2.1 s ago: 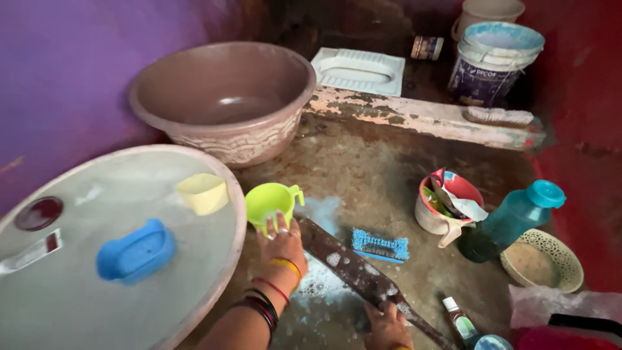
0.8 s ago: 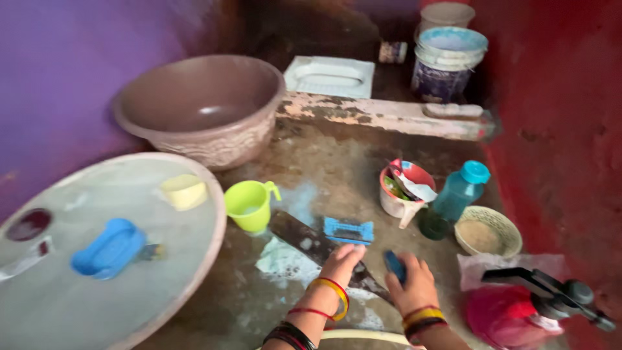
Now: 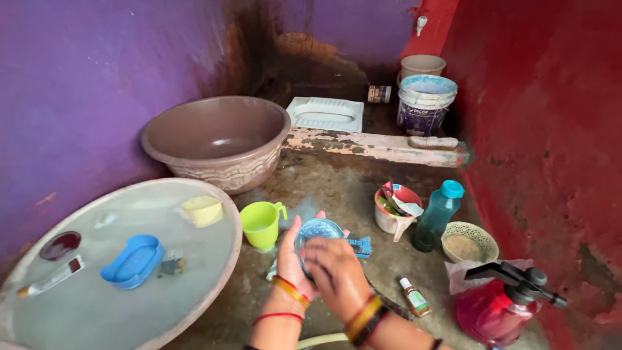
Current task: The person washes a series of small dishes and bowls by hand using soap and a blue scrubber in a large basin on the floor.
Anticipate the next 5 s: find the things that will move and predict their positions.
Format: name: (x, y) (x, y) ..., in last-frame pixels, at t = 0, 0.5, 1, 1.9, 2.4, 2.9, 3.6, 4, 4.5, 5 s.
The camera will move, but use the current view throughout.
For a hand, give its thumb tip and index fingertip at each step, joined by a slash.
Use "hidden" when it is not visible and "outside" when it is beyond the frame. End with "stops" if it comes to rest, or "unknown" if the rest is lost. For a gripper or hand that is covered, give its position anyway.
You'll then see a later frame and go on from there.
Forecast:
small round blue dish: (318, 241) (297, 247) (288, 233) (297, 247) (301, 248) (303, 242) (301, 259) (288, 257) (287, 263) (293, 264)
small dark scrubber: (321, 248) (307, 240) (300, 246) hidden hidden hidden (300, 273) (296, 270) (292, 265) (300, 252)
left hand: (295, 220)/(323, 216) (278, 221)/(298, 212) (267, 217)/(293, 208) (279, 230)/(302, 215) (281, 235)/(307, 220) (281, 229)/(308, 213) (282, 227)/(315, 231) (271, 225)/(301, 228) (271, 232)/(295, 233) (276, 233)/(297, 235)
right hand: (315, 264)/(311, 251) (302, 238)/(301, 227) (296, 234)/(295, 223) (297, 234)/(293, 229) (308, 240)/(302, 234) (307, 240)/(305, 233) (305, 289)/(297, 278) (294, 287)/(285, 277) (300, 278)/(285, 272) (294, 256)/(286, 244)

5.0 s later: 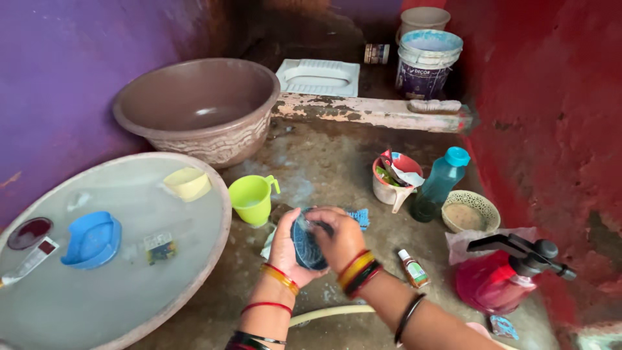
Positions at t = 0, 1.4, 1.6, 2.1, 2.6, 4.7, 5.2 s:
small round blue dish: (309, 240) (314, 230) (312, 224) (317, 233) (319, 236) (274, 241) (264, 236)
small dark scrubber: (317, 227) (328, 222) (316, 239) (326, 249) (335, 258) hidden hidden
left hand: (293, 210)/(314, 212) (298, 199)/(315, 196) (296, 201)/(315, 200) (303, 201)/(317, 196) (311, 211)/(320, 202) (198, 255)/(195, 253) (248, 218)/(268, 212)
right hand: (311, 232)/(303, 220) (319, 232)/(312, 225) (313, 235)/(307, 222) (332, 251)/(322, 242) (327, 264)/(321, 260) (284, 265)/(261, 256) (279, 259)/(259, 234)

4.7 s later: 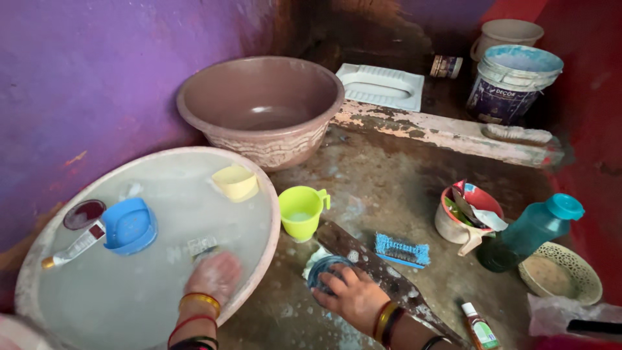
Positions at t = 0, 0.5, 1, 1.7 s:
small round blue dish: (328, 273) (322, 271) (354, 279) (360, 276)
left hand: (241, 271)/(237, 268) (305, 247)/(326, 241) (336, 244)/(363, 244) (346, 250)/(361, 244)
right hand: (338, 304)/(314, 290) (338, 301)/(318, 269) (371, 312)/(345, 290) (363, 269)/(357, 268)

